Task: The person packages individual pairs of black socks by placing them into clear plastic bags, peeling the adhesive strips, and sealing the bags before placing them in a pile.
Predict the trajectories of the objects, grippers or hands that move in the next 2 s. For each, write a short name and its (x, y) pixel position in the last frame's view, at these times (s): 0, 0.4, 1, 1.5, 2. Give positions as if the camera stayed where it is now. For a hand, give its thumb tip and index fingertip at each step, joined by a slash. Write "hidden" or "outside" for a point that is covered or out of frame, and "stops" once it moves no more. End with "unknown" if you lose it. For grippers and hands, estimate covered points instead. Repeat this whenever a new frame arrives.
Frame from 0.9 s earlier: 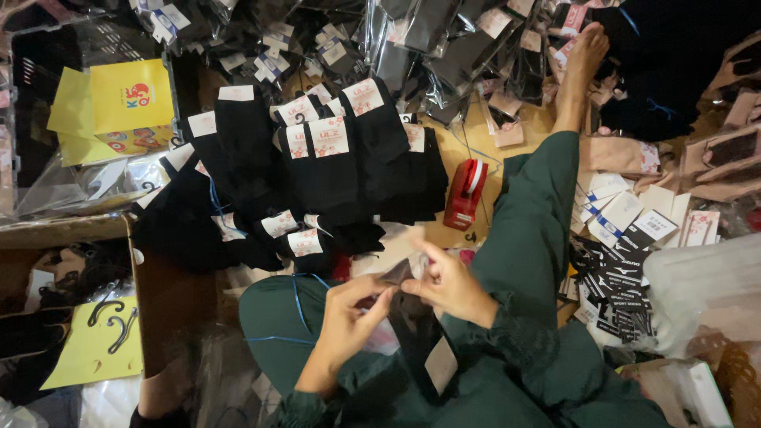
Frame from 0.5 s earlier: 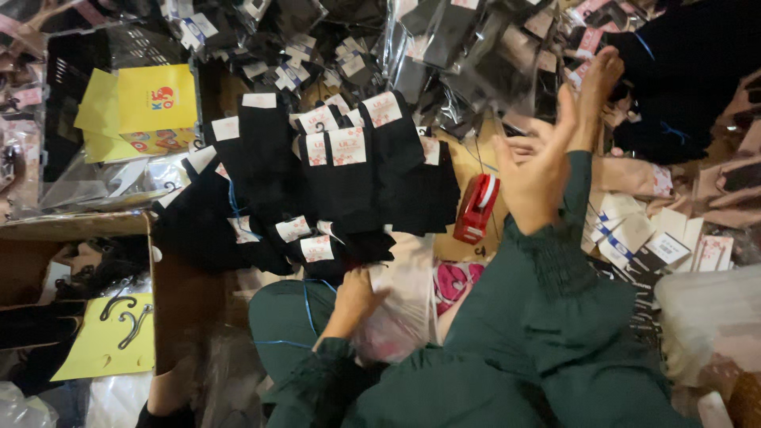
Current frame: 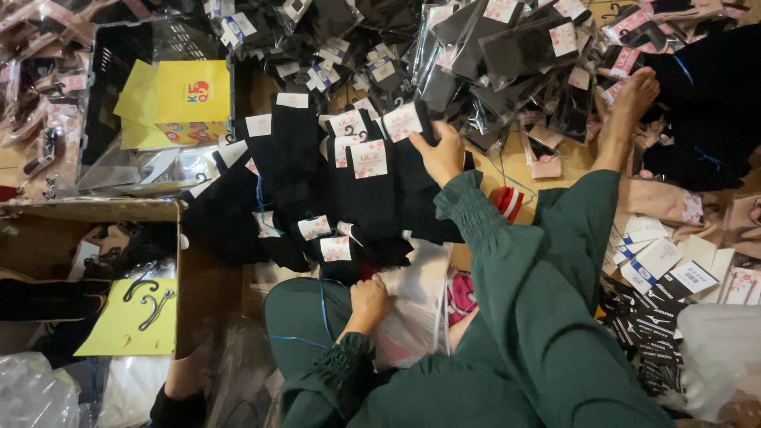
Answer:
black sock pair with white-pink label: (414, 146) (470, 165) (478, 316) (420, 342) (447, 328)
clear plastic bag: hidden hidden (323, 309) (365, 262) (407, 249)
left hand: (382, 290)/(375, 282) (374, 282)/(370, 285) (350, 299)/(357, 307) (389, 295)/(387, 264) (421, 339)/(414, 306)
right hand: (410, 132)/(430, 117) (462, 156)/(475, 146) (477, 302)/(472, 271) (423, 318)/(422, 300) (449, 303)/(440, 283)

